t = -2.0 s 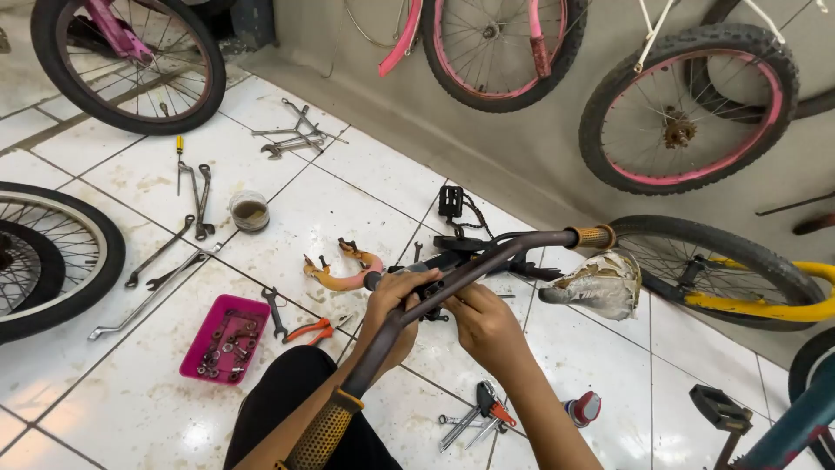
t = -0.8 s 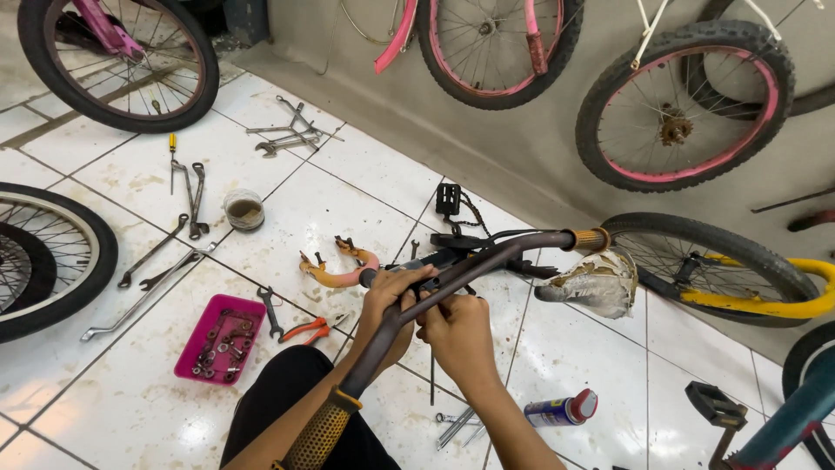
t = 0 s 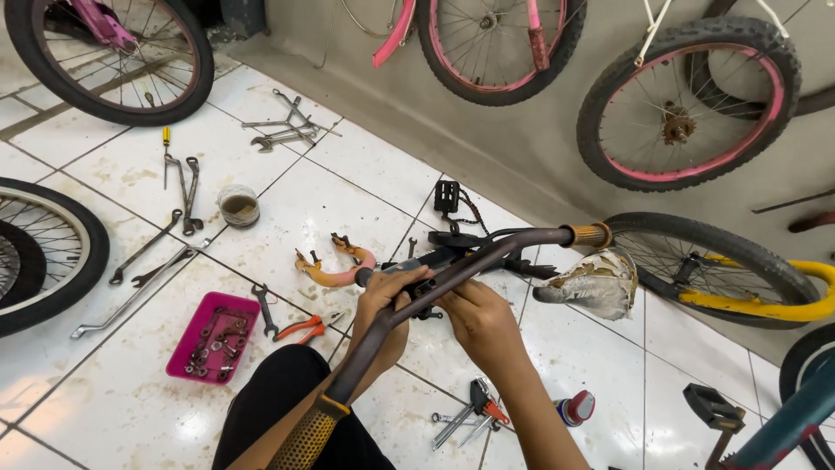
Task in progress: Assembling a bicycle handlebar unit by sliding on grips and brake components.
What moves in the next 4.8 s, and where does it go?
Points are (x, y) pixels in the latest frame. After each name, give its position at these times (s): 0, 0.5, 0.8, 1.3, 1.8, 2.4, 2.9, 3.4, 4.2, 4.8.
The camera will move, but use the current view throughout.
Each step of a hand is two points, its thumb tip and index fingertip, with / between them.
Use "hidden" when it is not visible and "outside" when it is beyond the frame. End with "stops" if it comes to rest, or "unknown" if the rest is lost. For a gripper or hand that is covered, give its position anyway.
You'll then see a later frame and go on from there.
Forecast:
small steel wrench: (460, 329) (489, 290) (487, 296) hidden hidden (413, 370) (447, 291) (480, 297) hidden hidden
right hand: (435, 295)/(427, 287) (428, 298)/(423, 296) (434, 301)/(427, 299) (438, 307)/(427, 303) (422, 305)/(419, 309) (421, 309)/(407, 313) (451, 303)/(440, 298) (443, 299)/(418, 293) (445, 290)/(423, 286) (436, 289)/(413, 291)

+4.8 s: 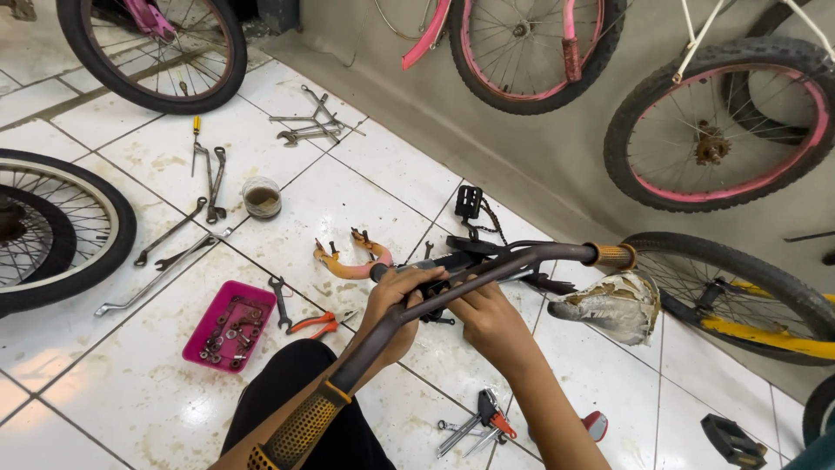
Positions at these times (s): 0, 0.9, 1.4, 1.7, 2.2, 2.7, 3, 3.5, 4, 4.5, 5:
dark handlebar with orange grips: (445, 295) (446, 287) (446, 285) (447, 285) (442, 289) (445, 298) (437, 275) (438, 273) (436, 265) stops
small steel wrench: hidden hidden (464, 310) (466, 306) (509, 294) (500, 316) (497, 306) (449, 298) (465, 309) (503, 298) hidden
left hand: (422, 286)/(449, 269) (423, 282)/(446, 266) (423, 281)/(440, 267) (423, 281)/(442, 264) (422, 280)/(443, 264) (416, 281)/(440, 264) (418, 272)/(436, 257) (421, 270)/(437, 254) stops
right hand: (457, 297)/(433, 296) (461, 300)/(438, 296) (480, 319)/(462, 317) (474, 311)/(455, 306) (485, 308)/(456, 304) (469, 314)/(445, 305) (468, 308)/(447, 305) (463, 313)/(442, 310) (476, 304)/(460, 299) (444, 286)/(435, 281) (450, 284)/(432, 279)

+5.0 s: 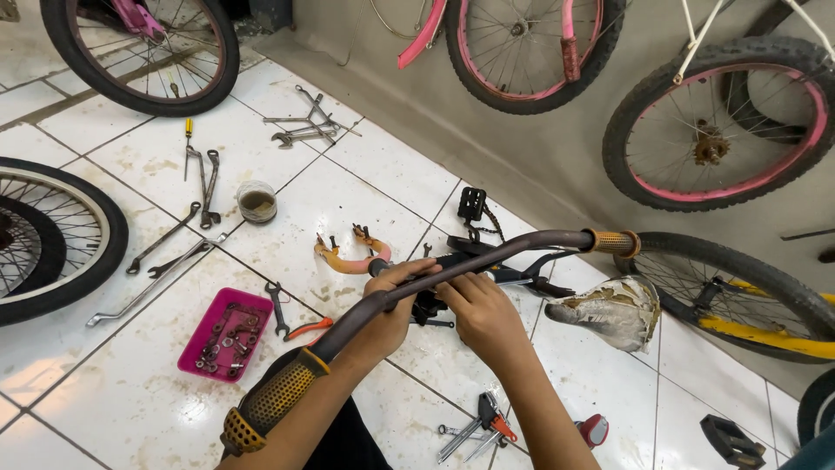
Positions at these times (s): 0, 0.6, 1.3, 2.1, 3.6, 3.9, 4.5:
left hand: (423, 274)/(433, 259) (426, 272)/(435, 269) (425, 274)/(442, 272) stops

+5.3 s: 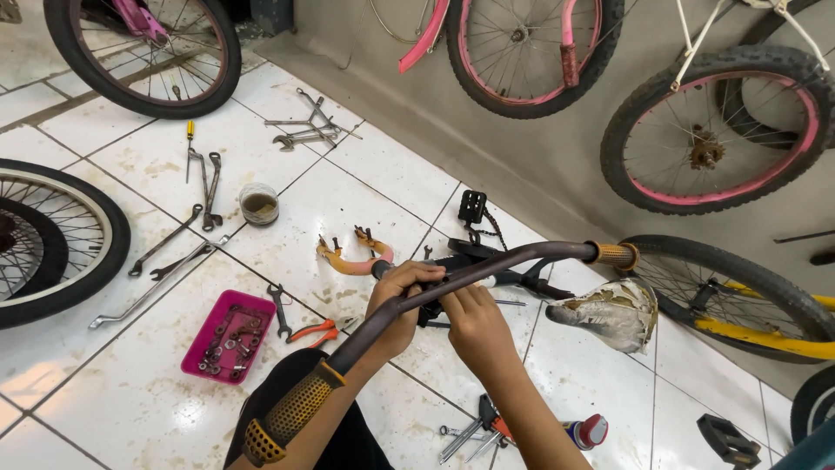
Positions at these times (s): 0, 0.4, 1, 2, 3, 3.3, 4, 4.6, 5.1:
small steel wrench: (496, 302) (492, 302) (510, 301) hidden (504, 301) (503, 296) (505, 312) (479, 300) (454, 289)
right hand: (459, 301)/(431, 282) (454, 300)/(431, 285) (439, 291)/(430, 295) (439, 286)/(442, 329) (455, 288)/(437, 282) (453, 288)/(437, 283) (452, 293)/(433, 290) (433, 287)/(416, 304) (457, 295)/(445, 305)

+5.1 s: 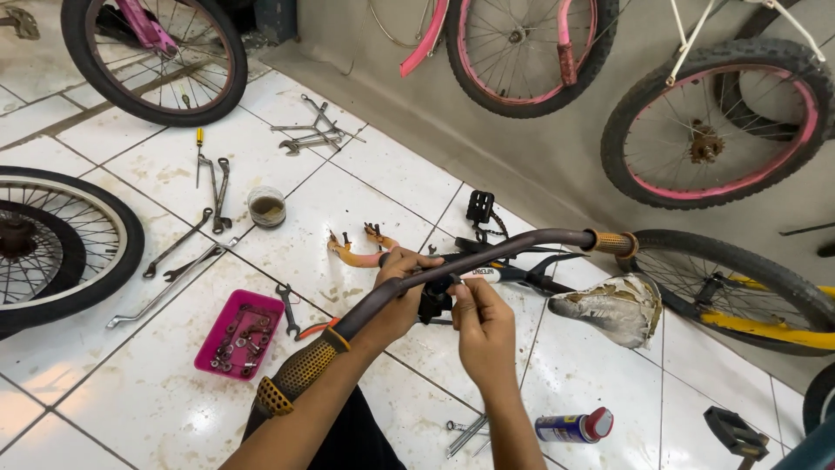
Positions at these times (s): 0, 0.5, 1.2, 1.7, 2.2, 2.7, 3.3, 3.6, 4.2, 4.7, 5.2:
small steel wrench: (457, 282) (507, 299) hidden hidden hidden hidden hidden hidden hidden hidden hidden
right hand: (460, 288)/(448, 298) (451, 288)/(438, 286) (460, 286)/(445, 287) (456, 293)/(437, 292) (460, 294)/(439, 300) (462, 284)/(440, 287) (473, 284)/(450, 284) (468, 288)/(447, 281) (454, 290)/(442, 286) (448, 290)/(431, 297) (443, 282)/(425, 295)

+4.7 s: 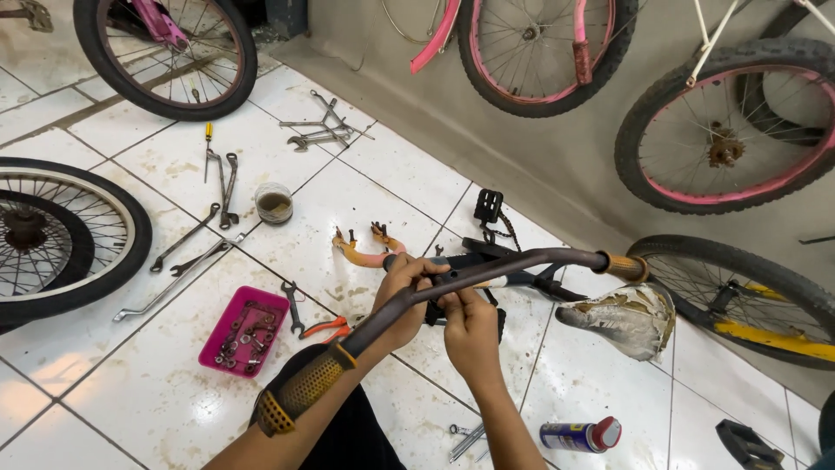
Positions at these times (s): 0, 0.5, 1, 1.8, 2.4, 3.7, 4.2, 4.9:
small steel wrench: hidden hidden (474, 284) hidden hidden (458, 296) (515, 293) hidden
right hand: (455, 294)/(437, 301) (450, 286)/(431, 299) (484, 291)/(463, 304) (447, 297)/(438, 294) (457, 294)/(440, 298) (468, 307)/(452, 311) (464, 294)/(452, 289) (475, 300)/(448, 290)

